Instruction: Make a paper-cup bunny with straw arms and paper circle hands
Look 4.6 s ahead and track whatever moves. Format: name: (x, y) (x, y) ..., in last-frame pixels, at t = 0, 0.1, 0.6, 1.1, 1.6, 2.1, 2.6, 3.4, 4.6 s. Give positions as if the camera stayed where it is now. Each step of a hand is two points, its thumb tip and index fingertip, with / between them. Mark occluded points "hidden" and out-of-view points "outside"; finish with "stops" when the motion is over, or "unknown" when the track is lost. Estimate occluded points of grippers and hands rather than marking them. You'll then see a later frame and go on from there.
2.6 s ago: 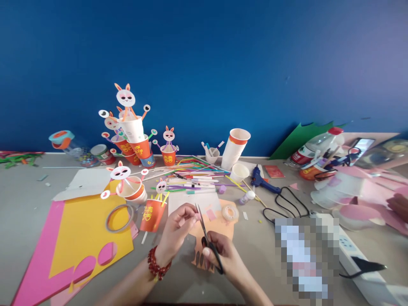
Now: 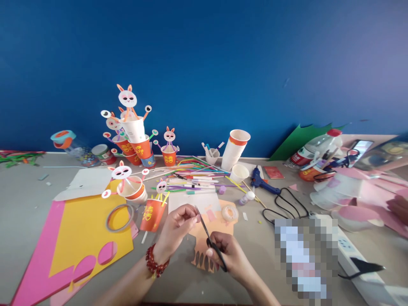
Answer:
black-handled scissors: (210, 240) (210, 240) (211, 240) (212, 240) (212, 239) (213, 239) (217, 226) (213, 216) (216, 243)
right hand: (205, 249)/(215, 252) (206, 250)/(215, 253) (206, 251)/(217, 253) (207, 251)/(220, 252) (206, 255)/(222, 252) (207, 252)/(225, 250) (208, 236)/(211, 235) (199, 221)/(205, 227) (212, 255)/(226, 254)

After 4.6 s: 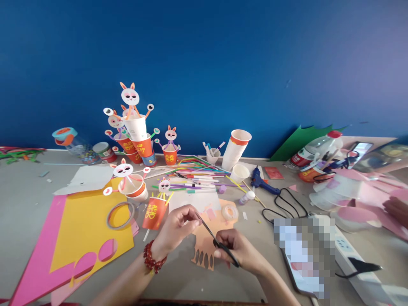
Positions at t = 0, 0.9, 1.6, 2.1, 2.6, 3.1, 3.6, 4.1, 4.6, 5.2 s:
black-handled scissors: (217, 241) (218, 234) (224, 219) (222, 220) (228, 238) (235, 242) (245, 247) stops
small pink paper piece: (199, 221) (198, 219) (206, 226) (206, 226) (200, 220) (201, 219) (200, 218) (199, 216) (204, 219) (204, 216)
glue stick: (247, 197) (247, 197) (247, 197) (247, 197) (247, 197) (247, 197) (247, 197) (251, 198) (221, 216) (220, 213)
left hand: (200, 220)/(198, 224) (200, 219)/(197, 223) (204, 228)/(204, 229) (205, 225)/(203, 231) (201, 218)/(197, 221) (203, 220)/(201, 220) (201, 218)/(199, 219) (199, 215)/(197, 217) (206, 217)/(202, 222) (205, 216)/(202, 221)
right hand: (213, 252)/(226, 252) (211, 244)/(225, 245) (205, 227)/(209, 229) (205, 228)/(209, 229) (228, 246)/(232, 250) (244, 248)/(246, 248) (243, 242)/(244, 239) (245, 200)/(248, 200) (212, 220)/(213, 219) (207, 214)/(210, 217)

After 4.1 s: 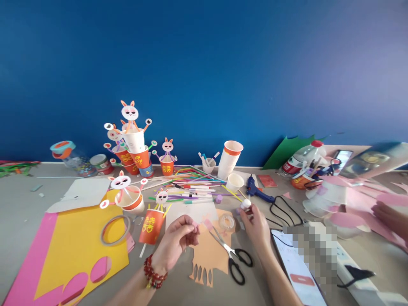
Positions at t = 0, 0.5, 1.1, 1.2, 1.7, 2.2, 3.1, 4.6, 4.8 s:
small pink paper piece: (196, 227) (201, 230) (201, 227) (200, 226) (196, 223) (198, 225) (211, 207) hidden hidden
glue stick: (246, 207) (216, 226) (216, 223) (216, 222) (212, 231) (212, 232) (254, 217) stops
left hand: (196, 226)/(194, 228) (203, 228)/(199, 233) (202, 226)/(199, 232) (201, 226)/(199, 232) (196, 224)/(196, 227) (199, 225)/(199, 229) (209, 208)/(210, 211) (223, 221)/(222, 208) (221, 216)/(224, 207)
right hand: (241, 210)/(244, 209) (209, 231)/(210, 229) (204, 225)/(207, 228) (204, 225)/(207, 228) (206, 234)/(207, 235) (208, 234)/(208, 236) (246, 218)/(244, 211) stops

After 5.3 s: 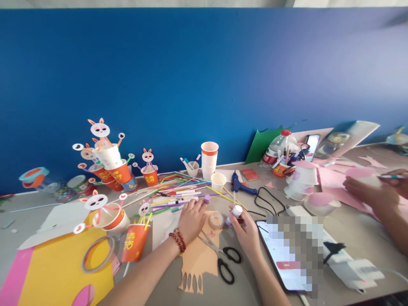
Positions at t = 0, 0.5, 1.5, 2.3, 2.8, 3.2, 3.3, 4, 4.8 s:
glue stick: (235, 213) (233, 210) (218, 198) stops
purple glue stick cap: (207, 199) (207, 199) (212, 190) (219, 194) stops
left hand: (205, 214)/(208, 205) (201, 215)/(205, 209) (209, 190)/(213, 185) (218, 197)/(226, 191) (188, 202)/(193, 194) (175, 253)/(185, 239) (178, 258)/(188, 240) (186, 237)/(192, 222) (199, 243)/(206, 238)
right hand: (231, 214)/(229, 209) (227, 210)/(226, 204) (215, 206)/(215, 203) (216, 206)/(216, 206) (215, 206)/(216, 205) (219, 224)/(218, 220) (211, 243)/(206, 238) (197, 226)/(196, 227) (222, 256)/(217, 255)

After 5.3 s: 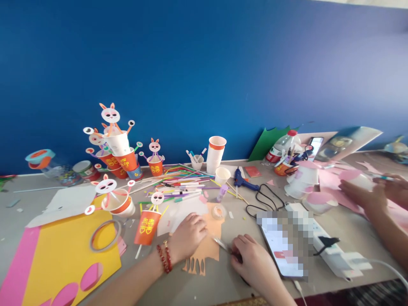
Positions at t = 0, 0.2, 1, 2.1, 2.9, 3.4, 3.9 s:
black-handled scissors: (231, 252) (237, 256) (237, 256) (237, 256) (238, 255) (238, 255) (240, 260)
left hand: (207, 234)/(208, 236) (199, 234)/(204, 234) (174, 233)/(182, 223) (167, 244)/(176, 225) (183, 271)/(197, 252) (180, 274)/(192, 254) (189, 281)/(202, 271)
right hand: (239, 255)/(235, 256) (244, 231)/(241, 229) (237, 222)/(233, 223) (189, 240)/(180, 233) (221, 235)/(213, 232) (246, 263)/(244, 255) (247, 270)/(249, 270)

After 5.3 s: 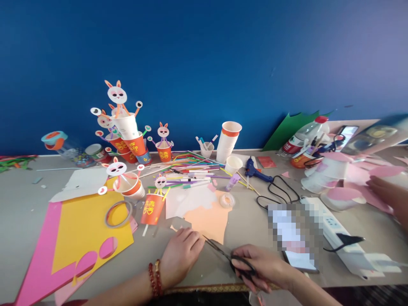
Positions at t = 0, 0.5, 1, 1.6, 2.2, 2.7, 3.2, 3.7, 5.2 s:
black-handled scissors: (231, 258) (229, 253) (225, 247) (222, 245) (220, 246) (216, 244) (213, 243) (212, 243) (247, 239)
peach paper scrap with cut-outs: hidden hidden (198, 243) (196, 242) (196, 242) (196, 242) (195, 242) (196, 244) (176, 241)
left hand: (200, 245)/(203, 247) (199, 246)/(202, 247) (190, 244)/(193, 242) (190, 240)/(190, 243) (188, 240)/(191, 242) (188, 240)/(193, 241) (187, 240)/(193, 239) (187, 241)/(194, 240) (174, 246)/(179, 226)
right hand: (229, 257)/(239, 273) (228, 256)/(239, 268) (223, 252)/(236, 254) (222, 252)/(234, 252) (217, 252)/(232, 254) (213, 251)/(228, 252) (210, 249)/(225, 254) (209, 249)/(224, 253) (211, 246)/(207, 237)

